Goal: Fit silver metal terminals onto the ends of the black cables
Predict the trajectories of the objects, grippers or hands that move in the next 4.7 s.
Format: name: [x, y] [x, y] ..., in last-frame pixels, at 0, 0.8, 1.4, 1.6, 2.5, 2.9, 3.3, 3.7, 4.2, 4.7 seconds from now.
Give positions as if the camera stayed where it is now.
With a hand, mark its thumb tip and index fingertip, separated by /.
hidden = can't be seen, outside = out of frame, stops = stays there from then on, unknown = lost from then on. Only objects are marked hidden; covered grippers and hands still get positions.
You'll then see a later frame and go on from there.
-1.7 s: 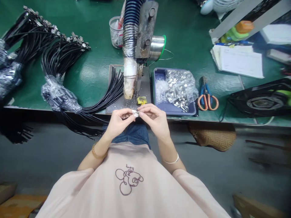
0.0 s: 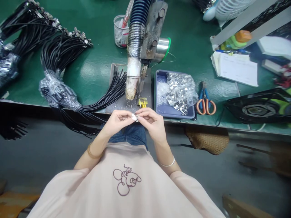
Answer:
silver metal terminal: [136, 119] [137, 111] [138, 107] [138, 106] [137, 108] [137, 108] [138, 107] [138, 107] [139, 110] [136, 113]
left hand: [141, 120]/[136, 122] [137, 113]/[134, 115] [137, 109]/[136, 110] [137, 108]/[136, 109] [137, 110]/[135, 111] [136, 110]/[134, 112] [136, 110]/[137, 110] [135, 108]/[136, 111] [137, 113]/[137, 114] [137, 114]/[135, 118]
right hand: [136, 117]/[136, 118] [141, 113]/[141, 116] [140, 110]/[137, 113] [140, 109]/[137, 111] [140, 112]/[138, 113] [150, 110]/[150, 109] [140, 110]/[139, 113] [140, 109]/[139, 112] [142, 109]/[141, 112] [139, 111]/[140, 114]

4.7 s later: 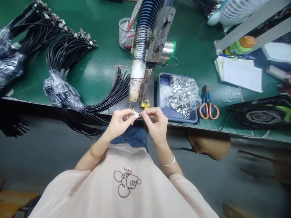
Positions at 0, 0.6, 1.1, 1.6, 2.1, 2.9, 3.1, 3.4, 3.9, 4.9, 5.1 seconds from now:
silver metal terminal: [139, 115] [140, 109] [140, 109] [140, 112] [140, 108] [140, 114] [141, 118] [140, 122] [142, 123] [142, 118] [141, 119]
left hand: [140, 116]/[137, 120] [142, 109]/[138, 112] [141, 109]/[138, 113] [143, 114]/[137, 116] [141, 111]/[138, 112] [139, 116]/[138, 118] [139, 118]/[139, 122] [141, 125]/[137, 125] [144, 128]/[139, 129] [140, 120]/[135, 122] [139, 121]/[134, 123]
right hand: [142, 113]/[143, 116] [142, 112]/[140, 114] [142, 112]/[141, 115] [144, 113]/[143, 116] [142, 111]/[140, 114] [144, 113]/[144, 116] [148, 113]/[147, 117] [150, 119]/[149, 125] [167, 107]/[167, 108] [145, 116]/[142, 122] [144, 117]/[142, 123]

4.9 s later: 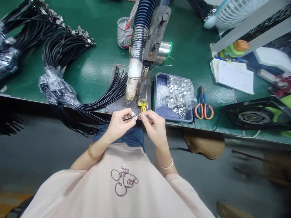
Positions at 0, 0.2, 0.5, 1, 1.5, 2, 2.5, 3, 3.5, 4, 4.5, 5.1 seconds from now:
silver metal terminal: [138, 117] [138, 117] [137, 119] [136, 116] [136, 112] [137, 108] [137, 110] [137, 109] [137, 123] hidden hidden hidden
left hand: [136, 119]/[131, 121] [136, 120]/[131, 122] [137, 119]/[133, 124] [137, 118]/[137, 119] [138, 113]/[135, 114] [137, 109]/[135, 110] [137, 110]/[135, 112] [136, 110]/[135, 111] [135, 126]/[133, 129] [121, 103]/[124, 103] [115, 98]/[117, 97] [124, 104]/[126, 103]
right hand: [141, 114]/[138, 120] [140, 116]/[138, 122] [140, 114]/[139, 118] [140, 113]/[142, 121] [140, 115]/[138, 118] [140, 110]/[138, 113] [140, 113]/[139, 117] [140, 112]/[139, 116] [157, 118]/[156, 120] [171, 107]/[175, 112] [172, 112]/[174, 114] [172, 112]/[172, 113]

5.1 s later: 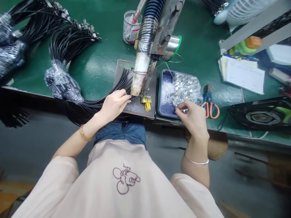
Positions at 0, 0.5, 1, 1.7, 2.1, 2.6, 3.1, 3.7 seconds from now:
black cable: [98, 103] [98, 109] [99, 113] [104, 114] [105, 116] [105, 115] [106, 116] [104, 115]
silver metal terminal: hidden [178, 110] [156, 112] [145, 109] [148, 109] [143, 111] [143, 112] [140, 112]
left hand: [128, 99]/[130, 99] [148, 139]/[146, 132] [136, 108]/[131, 107] [142, 113]/[142, 114] [141, 114]/[141, 122] [142, 113]/[138, 123] [141, 114]/[143, 117] [143, 112]/[137, 118]
right hand: [177, 109]/[177, 111] [177, 110]/[178, 111] [161, 110]/[164, 115] [148, 109]/[147, 112] [151, 108]/[149, 111] [143, 111]/[141, 113] [145, 112]/[143, 114] [144, 110]/[143, 112]

